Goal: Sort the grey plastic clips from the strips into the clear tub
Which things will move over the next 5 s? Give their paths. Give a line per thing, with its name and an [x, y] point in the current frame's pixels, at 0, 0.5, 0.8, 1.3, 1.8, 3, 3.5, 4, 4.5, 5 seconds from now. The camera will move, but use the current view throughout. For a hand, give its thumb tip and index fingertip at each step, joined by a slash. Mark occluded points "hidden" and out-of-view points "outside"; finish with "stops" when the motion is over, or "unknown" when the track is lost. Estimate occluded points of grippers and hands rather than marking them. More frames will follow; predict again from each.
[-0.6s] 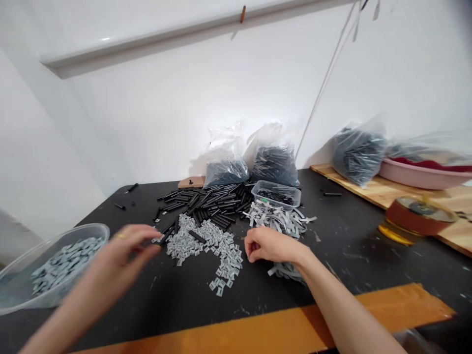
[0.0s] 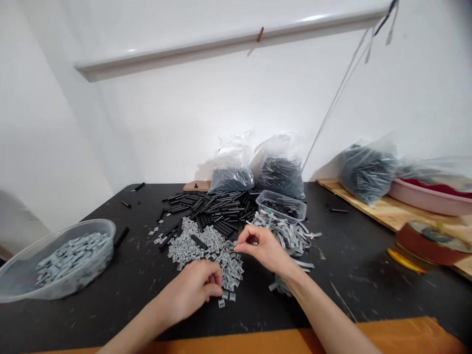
grey plastic clip: hidden [225, 247] [224, 250] [225, 255] [224, 254] [228, 263] [227, 262] [224, 261] [224, 254] [225, 252]
grey strip: [235, 244] [228, 247] [226, 250] [227, 256] [228, 255] [229, 264] [227, 263] [222, 257] [216, 251] [226, 249]
left hand: [219, 286]/[219, 286] [221, 247]/[221, 241] [222, 249]/[224, 243] [227, 255]/[229, 251] [223, 252]/[225, 250] [228, 262]/[230, 258] [229, 261]/[228, 258] [223, 256]/[216, 255] [222, 253]/[224, 247] [224, 251]/[224, 258]
right hand: [235, 247]/[240, 246] [230, 247]/[230, 244] [228, 250]/[228, 248] [230, 261]/[229, 250] [231, 253]/[226, 250] [232, 265]/[232, 262] [228, 264]/[230, 259] [230, 257]/[227, 264] [228, 253]/[229, 256] [227, 258]/[225, 248]

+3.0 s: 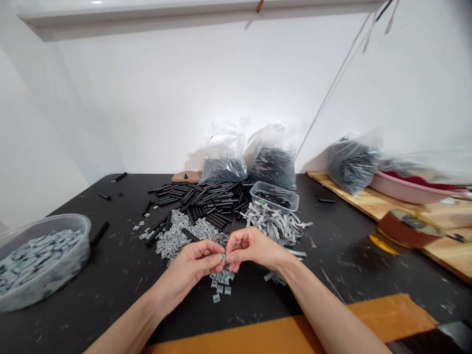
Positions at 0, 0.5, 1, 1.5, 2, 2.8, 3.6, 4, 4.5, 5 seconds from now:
grey plastic clip: [223, 258] [222, 257] [219, 256] [219, 248] [220, 246] [220, 248] [218, 246] [217, 248] [217, 249] [222, 247]
grey strip: [225, 259] [223, 258] [217, 252] [211, 246] [221, 243] hidden hidden hidden hidden hidden
left hand: [224, 256]/[225, 252] [224, 255]/[223, 252] [217, 251]/[210, 249] [217, 247]/[218, 240] [219, 245]/[219, 252] [221, 247]/[223, 242] [222, 248]/[222, 244] [220, 248]/[222, 247] [220, 249]/[223, 249] [221, 248]/[219, 251]
right hand: [228, 260]/[228, 256] [223, 259]/[225, 252] [226, 251]/[223, 258] [224, 248]/[224, 250] [223, 252]/[220, 242] [222, 250]/[224, 242] [224, 246]/[226, 235] [221, 250]/[224, 239] [223, 251]/[229, 240] [224, 251]/[233, 238]

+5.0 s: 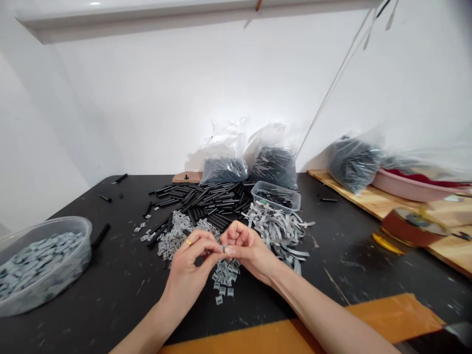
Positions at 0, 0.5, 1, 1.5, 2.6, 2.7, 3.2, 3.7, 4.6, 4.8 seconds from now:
grey strip: hidden hidden hidden hidden [247, 241] [248, 243] [244, 240] [229, 236] stops
left hand: [223, 250]/[222, 253] [225, 256]/[221, 259] [222, 250]/[218, 259] [217, 244]/[213, 244] [80, 215]/[73, 205] [146, 233]/[150, 228] [214, 256]/[221, 251] [229, 242]/[225, 244] [222, 234]/[219, 229] [222, 235]/[221, 230]
right hand: [227, 253]/[235, 239] [228, 259]/[238, 245] [223, 252]/[223, 251] [223, 248]/[217, 244] [259, 244]/[257, 246] [258, 243]/[255, 246] [256, 243]/[246, 240] [234, 235]/[231, 233] [231, 236]/[225, 236] [230, 236]/[227, 235]

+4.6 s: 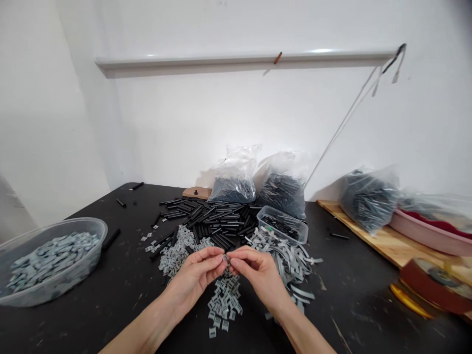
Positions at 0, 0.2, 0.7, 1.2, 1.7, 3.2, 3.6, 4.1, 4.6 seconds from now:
grey plastic clip: [225, 258] [226, 260] [230, 268] [226, 274] [228, 271] [231, 278] [230, 274] [228, 269] [231, 270]
grey strip: [228, 259] [227, 261] [231, 269] [226, 274] [234, 271] hidden hidden [223, 258] [231, 261]
left hand: [224, 258]/[221, 251] [224, 259]/[222, 252] [228, 267]/[229, 262] [231, 271]/[234, 269] [225, 268]/[226, 262] [232, 276]/[232, 274] [230, 274]/[228, 270] [221, 253]/[224, 251] [231, 266]/[231, 269]
right hand: [232, 261]/[227, 260] [231, 261]/[228, 259] [234, 271]/[232, 260] [231, 281]/[230, 261] [239, 270]/[231, 267] [232, 280]/[236, 278] [230, 280]/[231, 271] [234, 272]/[231, 270] [231, 274]/[236, 263]

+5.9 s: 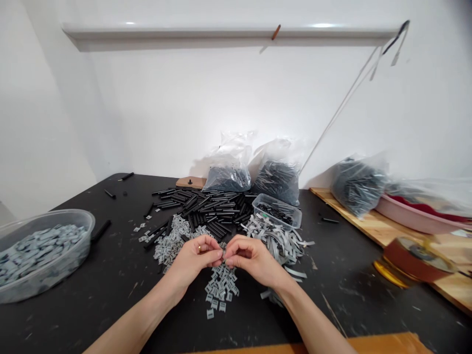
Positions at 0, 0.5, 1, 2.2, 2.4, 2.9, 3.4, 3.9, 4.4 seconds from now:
left hand: [224, 251]/[220, 251] [226, 251]/[220, 251] [224, 251]/[220, 252] [227, 252]/[230, 253] [228, 254]/[228, 253] [229, 254]/[226, 255] [223, 251]/[219, 260] [224, 249]/[223, 252] [219, 249]/[220, 255]
right hand: [227, 261]/[226, 260] [228, 254]/[231, 248] [227, 254]/[230, 247] [231, 253]/[235, 246] [232, 255]/[239, 247] [232, 257]/[241, 247] [227, 253]/[229, 253] [228, 249]/[227, 250] [220, 251]/[225, 256]

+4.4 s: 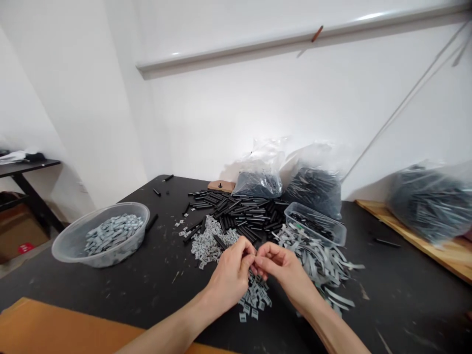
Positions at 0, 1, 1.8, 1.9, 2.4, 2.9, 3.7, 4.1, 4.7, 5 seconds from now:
grey plastic clip: hidden hidden hidden hidden [247, 262] [249, 262] [252, 267] [253, 272] stops
grey strip: hidden hidden [278, 267] [271, 262] [255, 266] [252, 265] [252, 268] [255, 273] [253, 275] [251, 272]
left hand: [253, 255]/[255, 262] [138, 211]/[127, 229] [249, 295]/[250, 289] [248, 292]/[249, 290] [246, 261]/[248, 259] [249, 256]/[247, 256] [252, 268]/[246, 261] [254, 270]/[249, 265] [252, 273]/[248, 269] [253, 271]/[250, 268]
right hand: [255, 258]/[259, 263] [289, 245]/[285, 246] [283, 271]/[283, 271] [277, 266]/[277, 266] [257, 270]/[257, 272] [253, 270]/[254, 272] [255, 270]/[256, 274] [257, 275]/[259, 279] [256, 279]/[257, 272] [254, 277]/[259, 270]

